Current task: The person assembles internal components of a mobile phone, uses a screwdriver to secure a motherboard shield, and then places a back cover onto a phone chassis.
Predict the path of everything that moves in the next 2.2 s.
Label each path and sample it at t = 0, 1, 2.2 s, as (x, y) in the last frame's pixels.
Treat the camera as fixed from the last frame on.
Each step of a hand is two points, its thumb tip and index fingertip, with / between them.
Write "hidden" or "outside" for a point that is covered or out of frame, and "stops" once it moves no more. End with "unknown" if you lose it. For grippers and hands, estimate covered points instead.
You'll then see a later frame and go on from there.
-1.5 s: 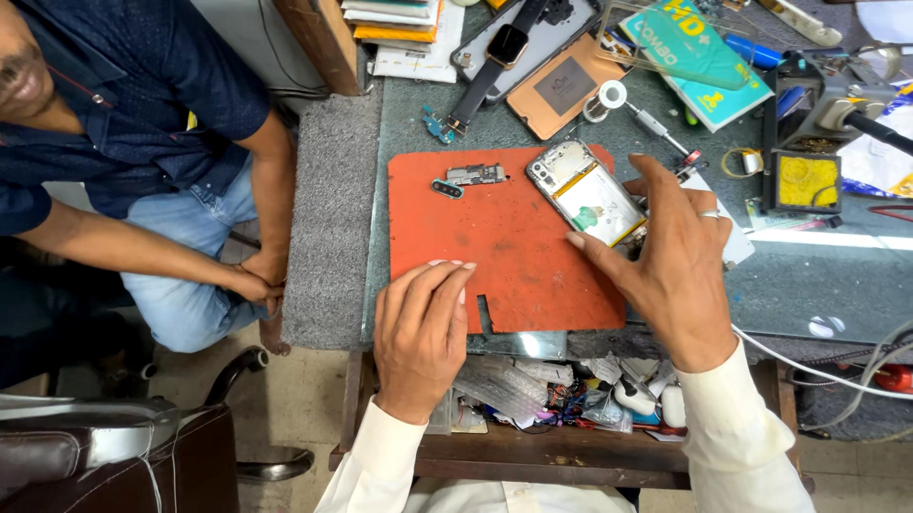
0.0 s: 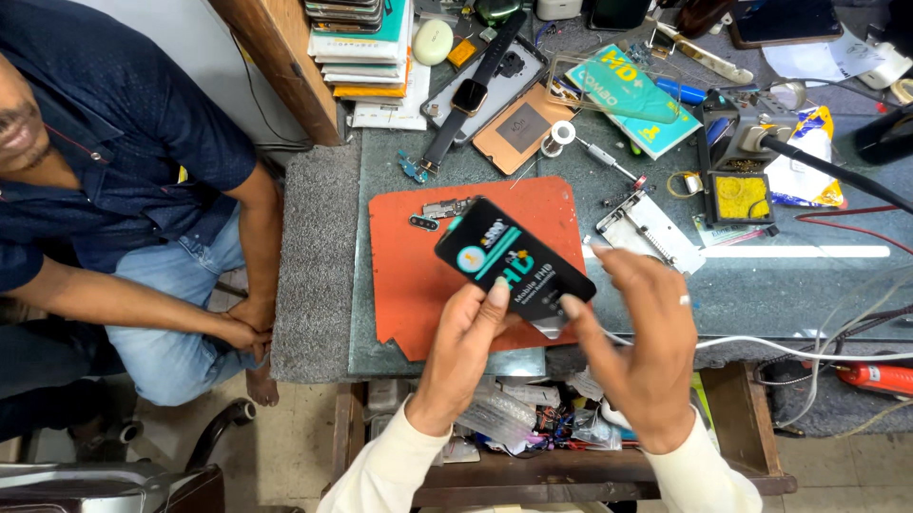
opened smartphone with HD+ screen film: (514, 266) (547, 255) (560, 237)
left hand: (499, 288)/(530, 292) (562, 333)/(553, 298) (485, 309)/(481, 248)
right hand: (567, 307)/(593, 255) (578, 297)/(571, 272) (582, 277)/(575, 251)

